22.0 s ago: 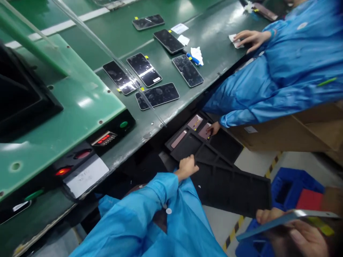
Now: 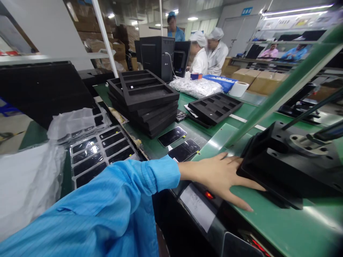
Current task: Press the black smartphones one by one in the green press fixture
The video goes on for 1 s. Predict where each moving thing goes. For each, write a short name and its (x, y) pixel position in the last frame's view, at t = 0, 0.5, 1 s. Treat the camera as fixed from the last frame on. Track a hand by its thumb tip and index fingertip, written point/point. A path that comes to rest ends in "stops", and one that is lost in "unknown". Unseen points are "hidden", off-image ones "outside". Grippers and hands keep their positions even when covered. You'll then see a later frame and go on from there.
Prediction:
left hand: (254, 215)/(267, 189) (249, 208)/(262, 186) (250, 207)/(258, 183)

